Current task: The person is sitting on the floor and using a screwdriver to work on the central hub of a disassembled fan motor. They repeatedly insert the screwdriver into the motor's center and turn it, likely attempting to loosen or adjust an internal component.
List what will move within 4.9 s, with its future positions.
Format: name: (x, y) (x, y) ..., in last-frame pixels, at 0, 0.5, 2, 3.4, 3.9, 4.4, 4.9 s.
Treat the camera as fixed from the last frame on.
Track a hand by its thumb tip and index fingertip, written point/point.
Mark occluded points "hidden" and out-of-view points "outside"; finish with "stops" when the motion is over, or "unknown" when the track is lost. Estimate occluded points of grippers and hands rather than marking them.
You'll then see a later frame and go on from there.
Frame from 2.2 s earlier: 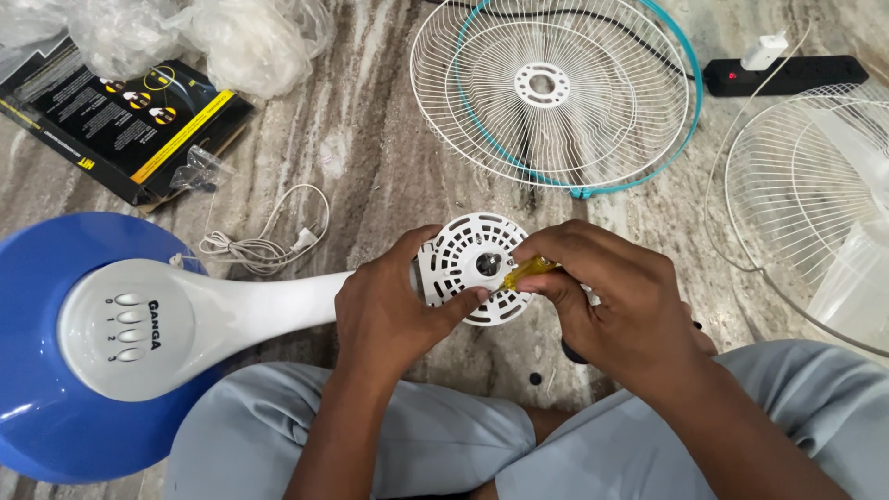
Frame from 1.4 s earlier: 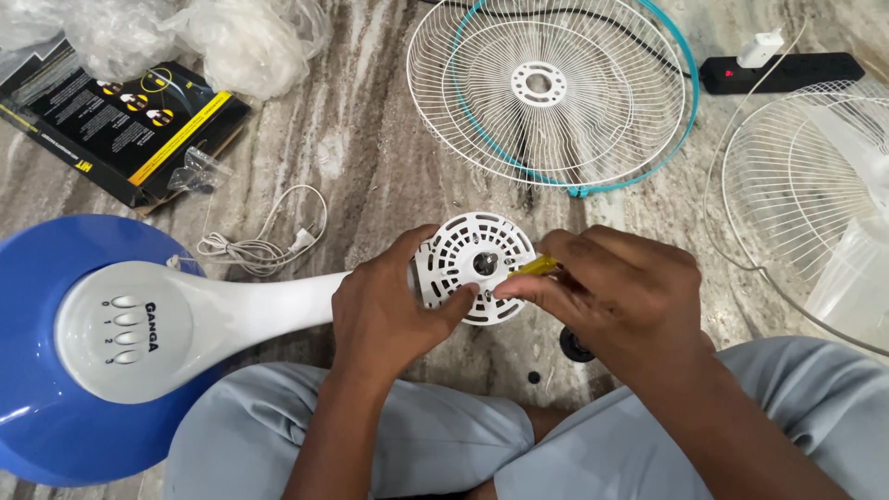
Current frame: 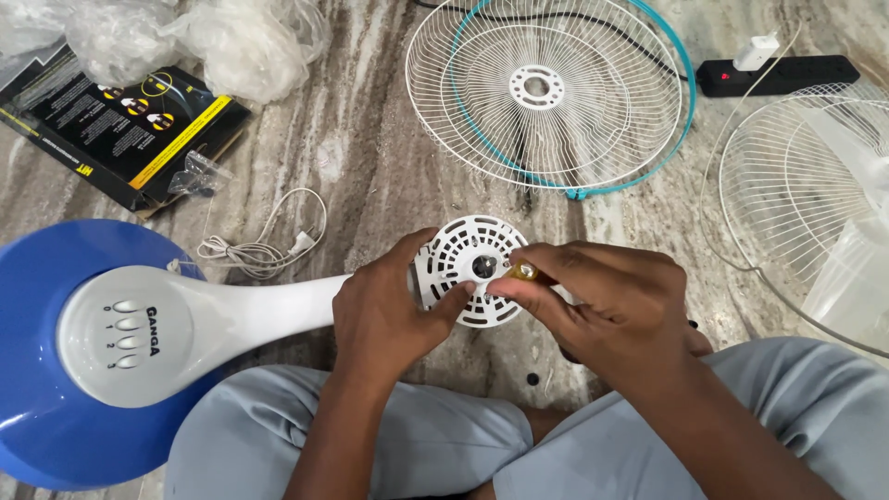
yellow-handled screwdriver: (521, 272) (508, 284) (513, 280) (499, 293) stops
left hand: (471, 294)/(435, 233) (481, 313)/(435, 235) (487, 320)/(434, 231) (483, 313)/(433, 235) (487, 325)/(432, 234) stops
right hand: (498, 289)/(519, 255) (483, 309)/(494, 254) (493, 303)/(502, 247) (509, 304)/(492, 272) (533, 301)/(512, 284) (491, 314)/(485, 257) (534, 288)/(498, 276)

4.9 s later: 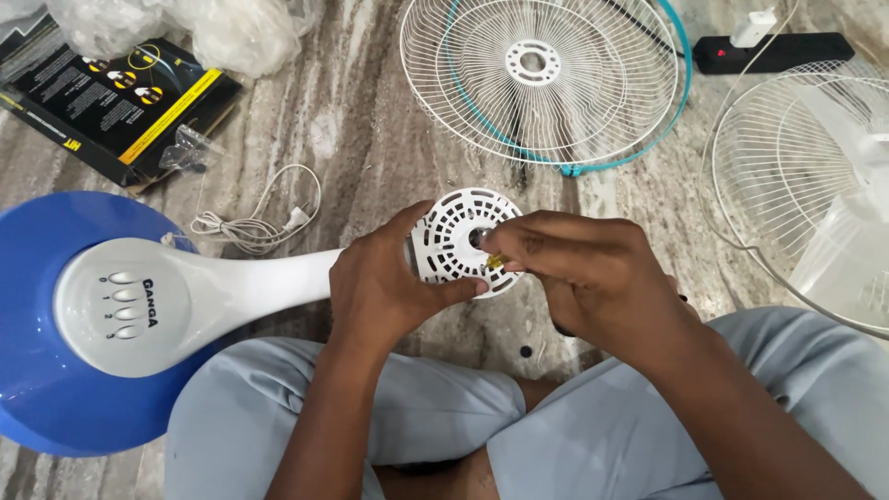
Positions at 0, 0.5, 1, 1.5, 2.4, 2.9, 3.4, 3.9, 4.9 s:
yellow-handled screwdriver: (496, 260) (503, 246) (504, 237) (502, 250) (500, 257) (514, 241) (491, 266) (496, 265) (512, 238)
right hand: (530, 256)/(495, 242) (508, 255)/(507, 225) (485, 257)/(480, 205) (508, 249)/(491, 222) (500, 272)/(489, 237) (496, 262)/(517, 227) (502, 276)/(474, 233) (484, 282)/(493, 243) (496, 260)/(514, 221)

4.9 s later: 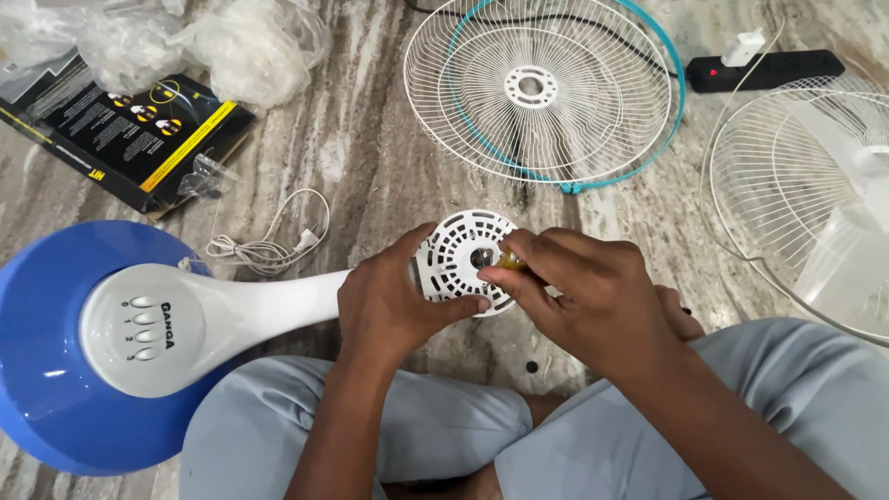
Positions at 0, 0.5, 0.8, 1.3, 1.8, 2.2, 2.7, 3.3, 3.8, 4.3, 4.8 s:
yellow-handled screwdriver: (508, 261) (504, 265) (499, 270) (499, 271) (484, 287) (501, 283) (500, 262) (505, 260) (517, 256) (496, 278) (509, 264)
left hand: (488, 311)/(436, 229) (486, 312)/(440, 231) (486, 310)/(435, 228) (486, 314)/(429, 228) (479, 310)/(437, 228) (487, 312)/(434, 228) (486, 312)/(434, 228) (488, 310)/(440, 230) (489, 313)/(439, 228) (477, 329)/(428, 216) (480, 331)/(430, 219)
right hand: (494, 282)/(509, 244) (482, 289)/(483, 240) (516, 280)/(479, 244) (492, 290)/(502, 252) (482, 305)/(464, 261) (504, 293)/(492, 262) (485, 291)/(491, 238) (498, 281)/(497, 248) (486, 276)/(512, 246) (509, 291)/(480, 254) (486, 280)/(514, 258)

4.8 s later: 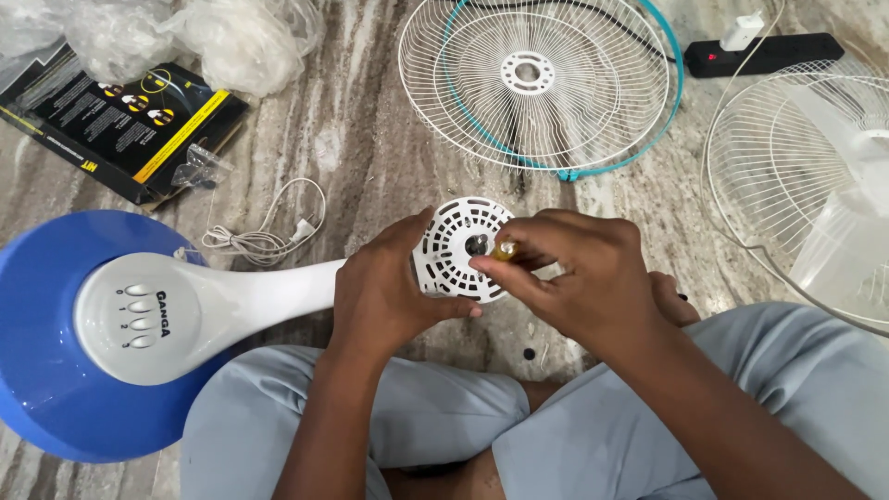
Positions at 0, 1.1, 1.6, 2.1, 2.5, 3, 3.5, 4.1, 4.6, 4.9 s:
yellow-handled screwdriver: (504, 251) (499, 259) (506, 250) (493, 264) (506, 249) (503, 249) (498, 260) (453, 264) (501, 296) (521, 310)
left hand: (478, 321)/(427, 209) (476, 318)/(423, 211) (475, 317)/(419, 209) (475, 316)/(419, 208) (476, 314)/(420, 208) (475, 317)/(420, 209) (477, 314)/(422, 208) (477, 311)/(423, 205) (461, 309)/(421, 208) (476, 314)/(419, 206)
right hand: (482, 268)/(510, 246) (489, 268)/(493, 242) (486, 266)/(485, 219) (504, 264)/(487, 247) (480, 259)/(499, 233) (494, 263)/(480, 228) (475, 282)/(483, 246) (490, 274)/(473, 235) (461, 308)/(450, 293) (559, 333)/(560, 327)

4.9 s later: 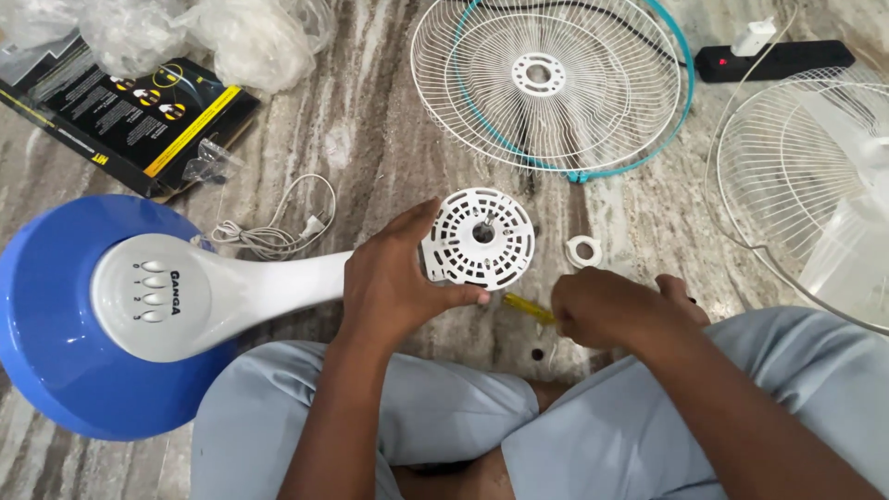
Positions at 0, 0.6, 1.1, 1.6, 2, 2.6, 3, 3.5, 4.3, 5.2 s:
yellow-handled screwdriver: (526, 307) (552, 219) (526, 219) (520, 222) (503, 236) (504, 231) (576, 201) (615, 194) (550, 229) (842, 331)
right hand: (564, 330)/(566, 324) (560, 244)/(561, 184) (512, 238)/(523, 197) (508, 239)/(516, 199) (500, 248)/(494, 223) (477, 243)/(513, 215) (532, 207)/(569, 176) (585, 211)/(588, 200) (559, 250)/(541, 233) (781, 184)/outside

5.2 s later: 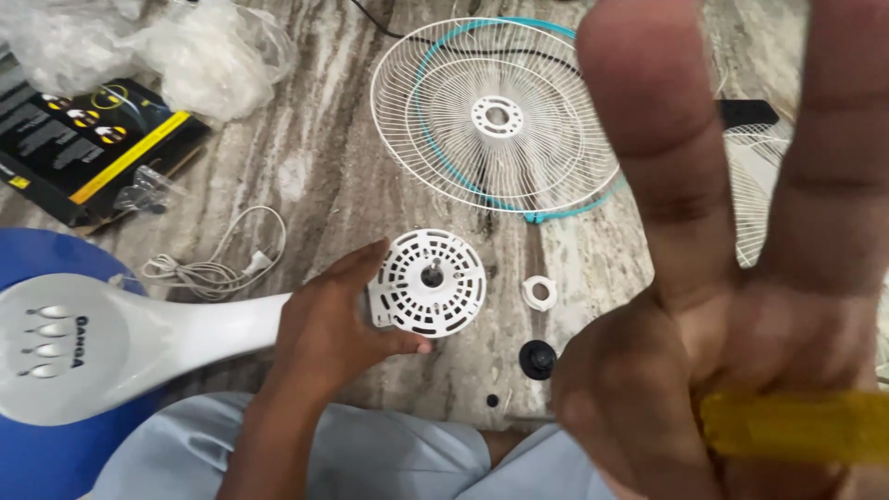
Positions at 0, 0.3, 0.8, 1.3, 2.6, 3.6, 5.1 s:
yellow-handled screwdriver: (778, 425) (806, 468) (751, 473) (702, 477) (777, 448) (528, 244) (440, 243)
blue and white table fan body: (187, 335) (193, 327) (188, 328) (196, 324) (199, 328) (201, 325) (213, 308)
left hand: (422, 356)/(382, 238) (425, 354)/(381, 240) (423, 356)/(381, 237) (419, 344)/(378, 231) (426, 356)/(385, 242) (414, 341)/(395, 233) (409, 331)/(410, 242)
right hand: (713, 269)/(684, 63) (682, 286)/(685, 86) (671, 298)/(686, 108) (616, 343)/(632, 188) (611, 297)/(615, 204) (490, 248)/(491, 232) (436, 251)/(418, 220)

